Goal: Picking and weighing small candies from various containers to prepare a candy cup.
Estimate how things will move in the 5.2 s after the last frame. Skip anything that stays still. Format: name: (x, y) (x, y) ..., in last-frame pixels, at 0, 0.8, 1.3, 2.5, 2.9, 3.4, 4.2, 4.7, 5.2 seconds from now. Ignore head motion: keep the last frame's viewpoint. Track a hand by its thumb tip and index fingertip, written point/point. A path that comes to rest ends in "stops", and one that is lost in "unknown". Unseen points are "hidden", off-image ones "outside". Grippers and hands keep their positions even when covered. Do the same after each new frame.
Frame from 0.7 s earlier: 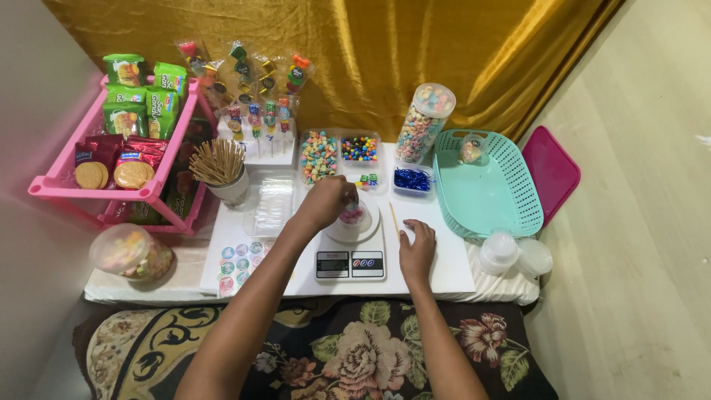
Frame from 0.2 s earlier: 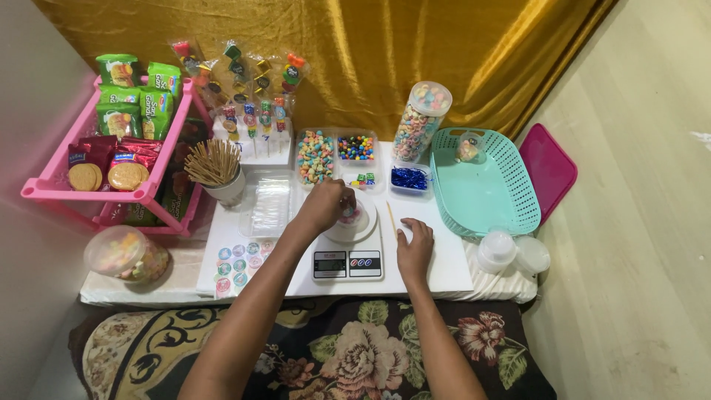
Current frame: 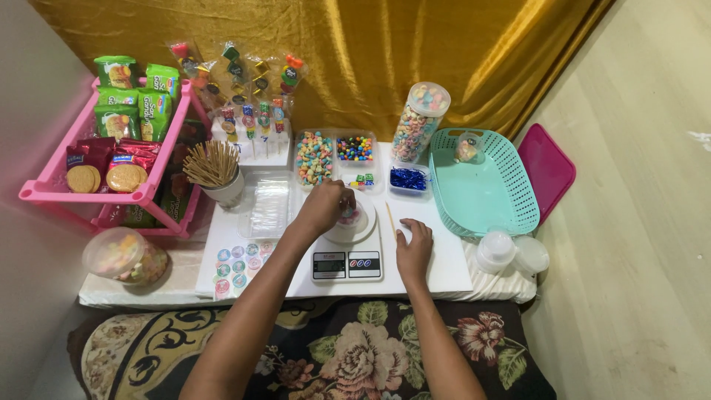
small clear candy cup: (350, 214) (350, 214) (350, 214) (348, 211) (350, 211) (350, 212) (395, 191) (413, 210) (448, 196)
left hand: (344, 208)/(352, 205) (345, 207)/(349, 205) (346, 226)/(352, 215) (352, 222)/(356, 212) (353, 221)/(350, 208) (353, 223)/(353, 207) (400, 211)/(392, 172) (419, 231)/(409, 188) (338, 267)/(331, 237)
right hand: (399, 233)/(399, 223) (399, 233)/(400, 223) (399, 234)/(399, 223) (399, 234)/(399, 224) (399, 234)/(399, 223) (399, 234)/(399, 223) (401, 231)/(405, 217) (403, 220)/(420, 207) (440, 203)/(456, 193)

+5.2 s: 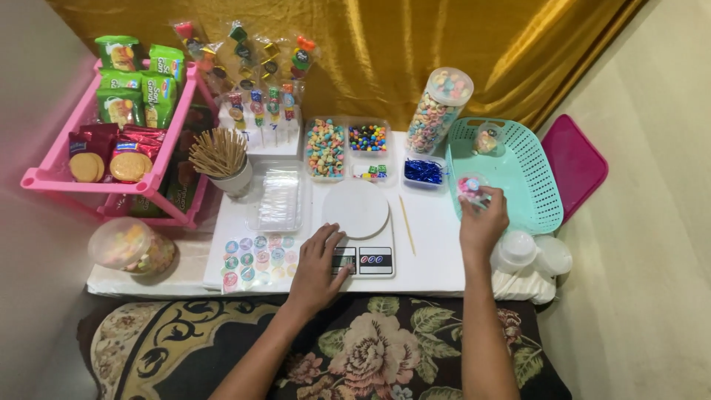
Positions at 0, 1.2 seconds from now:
small clear candy cup: (471, 191) (462, 166)
right hand: (462, 198)/(480, 189) (457, 185)/(463, 171)

